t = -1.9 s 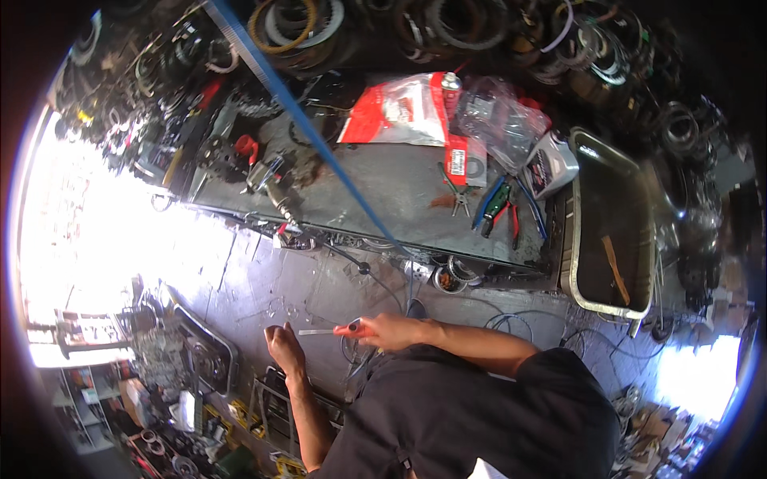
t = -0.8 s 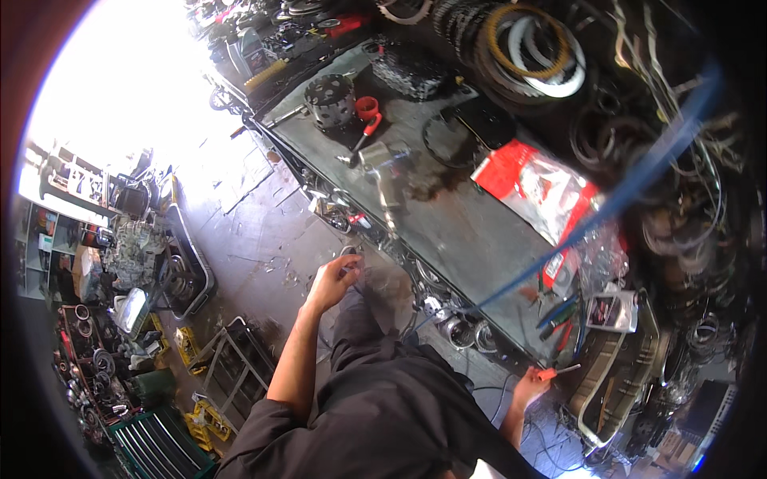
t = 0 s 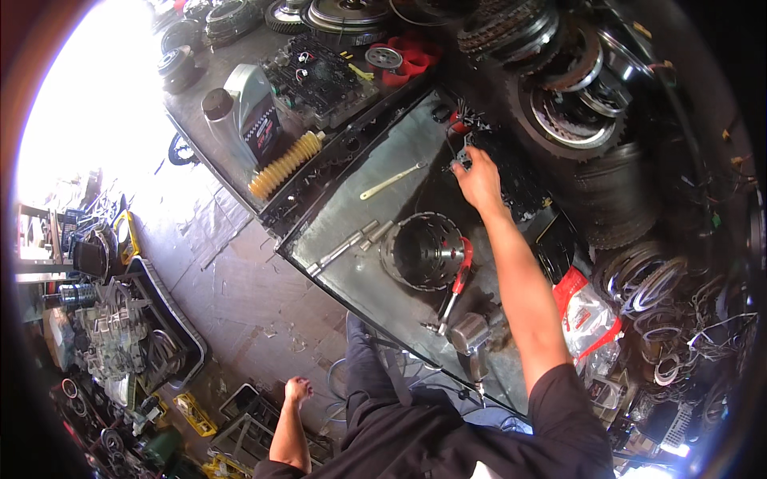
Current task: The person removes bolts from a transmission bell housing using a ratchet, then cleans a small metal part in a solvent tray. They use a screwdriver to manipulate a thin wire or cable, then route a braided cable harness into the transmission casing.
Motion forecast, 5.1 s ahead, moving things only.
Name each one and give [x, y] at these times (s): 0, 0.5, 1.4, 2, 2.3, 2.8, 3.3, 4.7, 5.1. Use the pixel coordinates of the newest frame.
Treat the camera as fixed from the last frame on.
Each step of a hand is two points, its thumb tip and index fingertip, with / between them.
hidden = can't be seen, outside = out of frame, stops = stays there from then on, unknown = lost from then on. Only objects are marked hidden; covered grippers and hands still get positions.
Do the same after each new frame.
black braided cable with connector: [465, 153] [451, 167] [356, 268] [306, 326] [307, 327] [321, 335] [384, 358] [394, 409] [412, 447]
red cup of bolts: [459, 121] [459, 121] [459, 121] [461, 121] [442, 125] [522, 315] [498, 349] stops
left hand: [306, 380]/[309, 380] [317, 345]/[318, 347] [340, 230]/[365, 233] [289, 291]/[302, 296] [291, 287]/[304, 291] [310, 281]/[324, 288] [395, 300]/[402, 309] [406, 363]/[410, 367] [424, 414]/[428, 415]
right hand: [458, 163]/[467, 148] [452, 185]/[454, 179] [373, 310]/[367, 287] [461, 129]/[477, 106] [445, 130]/[454, 112] [519, 327]/[537, 303] [489, 355]/[514, 336] [499, 343]/[498, 333] [519, 345]/[522, 337]

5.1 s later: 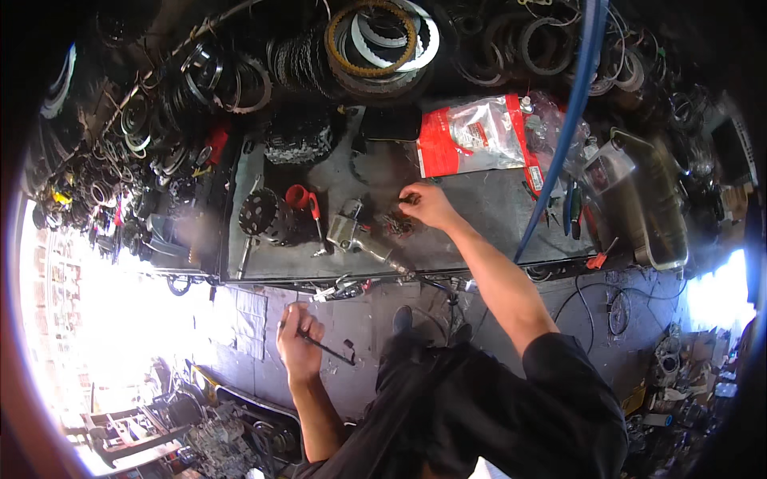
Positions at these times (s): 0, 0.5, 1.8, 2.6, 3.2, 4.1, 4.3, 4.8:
black braided cable with connector: [321, 346] [368, 288] [650, 293] [636, 208] [611, 186] [623, 205] [622, 192] [635, 171]
small dark metal parts: [410, 199] [459, 257] [651, 347] [655, 195] [618, 174] [621, 180] hidden hidden
left hand: [293, 305]/[303, 306] [378, 239]/[387, 249] [672, 263]/[669, 263] [642, 184]/[643, 191] [615, 189]/[605, 188] [623, 187]/[625, 196] [621, 170]/[623, 180] [617, 162]/[619, 169]
right hand: [403, 207]/[402, 200] [471, 253]/[454, 238] [655, 346]/[651, 344] [653, 195]/[652, 198] [622, 167]/[620, 172] [623, 174]/[622, 182] [641, 179]/[638, 185] [657, 209]/[653, 211]

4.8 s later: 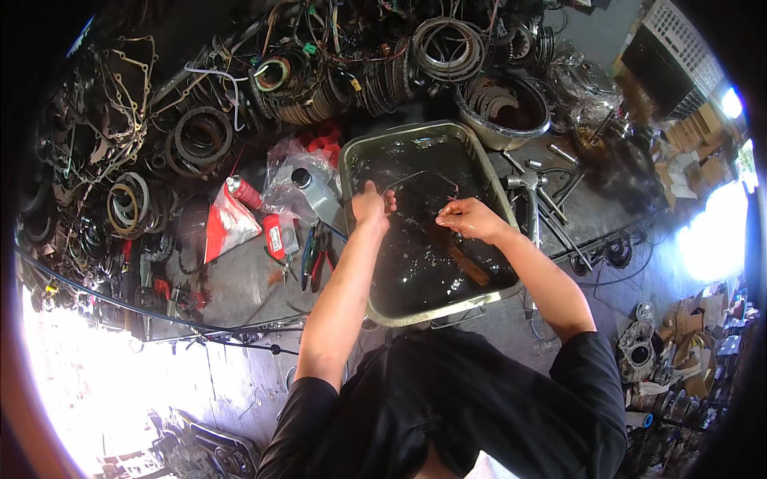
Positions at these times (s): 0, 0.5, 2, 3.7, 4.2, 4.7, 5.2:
black braided cable with connector: [413, 176] [417, 184] [418, 209] [406, 221] [412, 215] [420, 225] [404, 224]
small dark metal parts: hidden hidden [427, 194] hidden [442, 200] hidden hidden
left hand: [368, 181]/[379, 187] [383, 198]/[382, 198] [413, 216]/[411, 207] [406, 198]/[407, 194] [408, 201]/[413, 204] [402, 197]/[410, 202] [403, 207]/[407, 211]
right hand: [439, 222]/[440, 225] [459, 195]/[457, 179] [423, 188]/[423, 193] [439, 183]/[441, 186] [438, 188]/[440, 191] [450, 200]/[460, 200] [423, 190]/[425, 197]

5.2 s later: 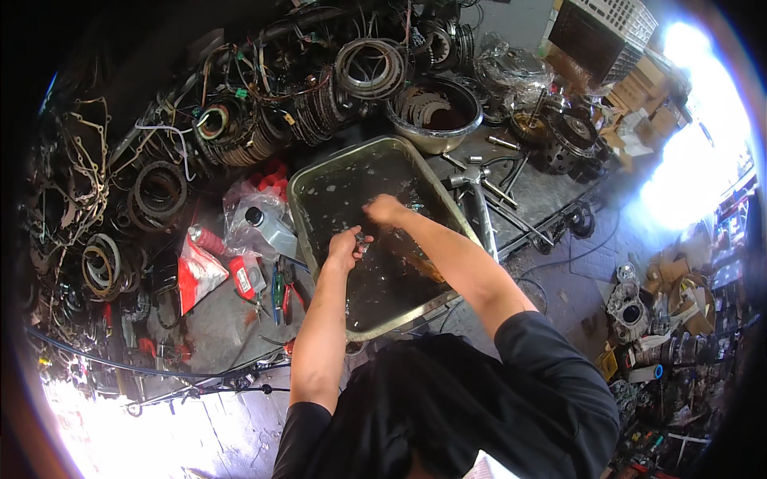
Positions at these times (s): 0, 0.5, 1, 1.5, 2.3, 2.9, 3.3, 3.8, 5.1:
orange air blow gun: [289, 347] [289, 347] [289, 347] [289, 347] [303, 339] [311, 383] [323, 430] [326, 431] [345, 427]
black braided cable with connector: [361, 243] [355, 263] [391, 239] [323, 332] [253, 427] [257, 434] [283, 403] [291, 398] [286, 408]
left hand: [356, 227]/[361, 230] [364, 203]/[362, 216] [395, 220]/[390, 223] [374, 210]/[384, 236] [235, 425]/[247, 423] [246, 432]/[250, 431] [267, 398]/[274, 397] [277, 396]/[286, 395] [274, 404]/[282, 404]
right hand: [372, 207]/[375, 214] [383, 217]/[386, 216] [410, 262]/[412, 259] [422, 265]/[421, 256] [317, 347]/[306, 318] [309, 377]/[308, 373] [333, 433]/[340, 419] [335, 434]/[343, 423] [354, 433]/[360, 418]

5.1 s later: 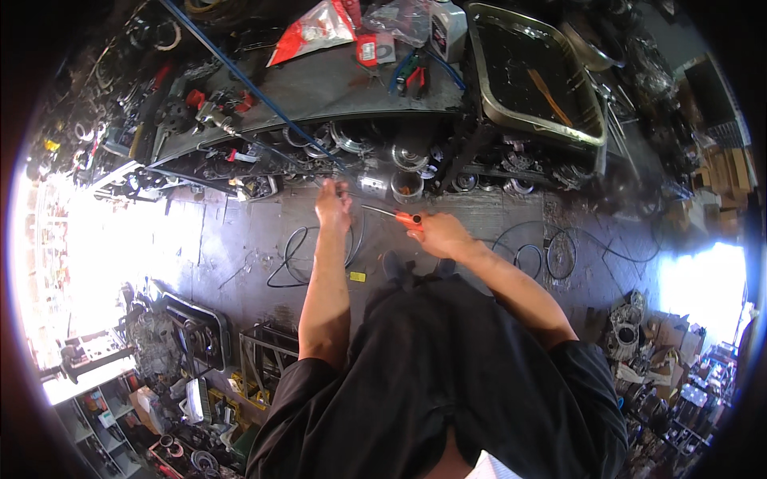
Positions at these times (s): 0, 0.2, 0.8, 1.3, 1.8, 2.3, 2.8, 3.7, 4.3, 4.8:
orange air blow gun: [409, 220] [409, 225] [409, 215] [406, 215] [400, 210] [408, 193] [399, 189] [396, 230] [406, 222] [404, 221]
black braided cable with connector: [336, 188] [325, 185] [324, 186] [302, 174] [303, 173] [339, 203] [336, 202] [330, 196] stops
left hand: [325, 178]/[334, 182] [331, 181]/[339, 187] [358, 206]/[354, 196] [313, 175]/[321, 177] [296, 170]/[310, 169] [377, 207]/[380, 218] [377, 204]/[383, 208] [333, 203]/[344, 203] [333, 200]/[345, 194] [345, 205]/[348, 196]
right hand: [411, 235]/[423, 224] [411, 240]/[421, 232] [408, 228]/[417, 221] [405, 233]/[412, 226] [390, 233]/[379, 212] [393, 212]/[387, 196] [386, 205]/[389, 188] [394, 243]/[411, 228] [400, 235]/[418, 223] [397, 238]/[414, 230]

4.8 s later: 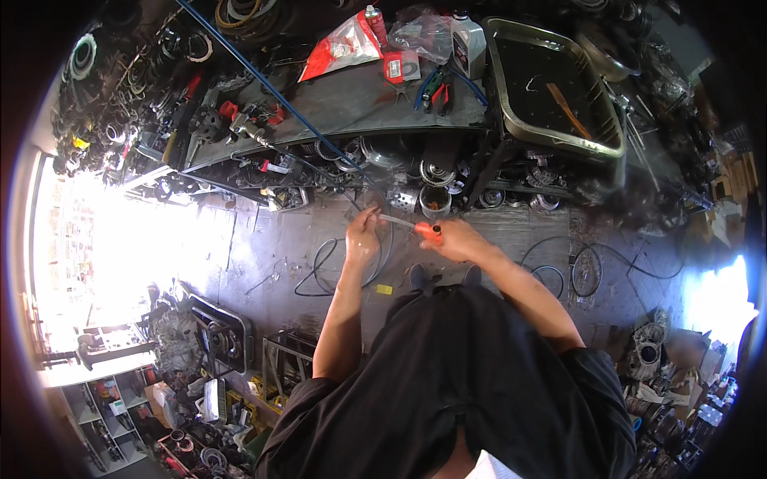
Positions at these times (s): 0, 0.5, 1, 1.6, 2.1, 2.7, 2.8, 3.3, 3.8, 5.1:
orange air blow gun: [428, 232] [428, 232] [436, 223] [433, 213] [505, 233] [510, 252] [507, 252] [506, 256] [466, 271] [433, 249]
black braided cable with connector: [357, 206] [365, 202] [364, 202] [376, 207] [385, 231] [375, 282] [373, 284] [369, 288] [434, 283] [359, 242]
left hand: [373, 217]/[376, 209] [370, 214]/[370, 204] [363, 214]/[368, 194] [387, 227]/[384, 213] [396, 253]/[394, 247] [398, 293]/[393, 294] [396, 295]/[391, 296] [392, 301]/[386, 301] [441, 285]/[444, 287] [370, 234]/[378, 237]
right hand: [421, 249]/[439, 243] [422, 246]/[438, 236] [426, 236]/[444, 229] [424, 228]/[434, 212] [503, 242]/[506, 240] [503, 257]/[506, 257] [501, 257]/[504, 257] [499, 258]/[504, 261] [458, 274]/[459, 269] [437, 269]/[449, 245]

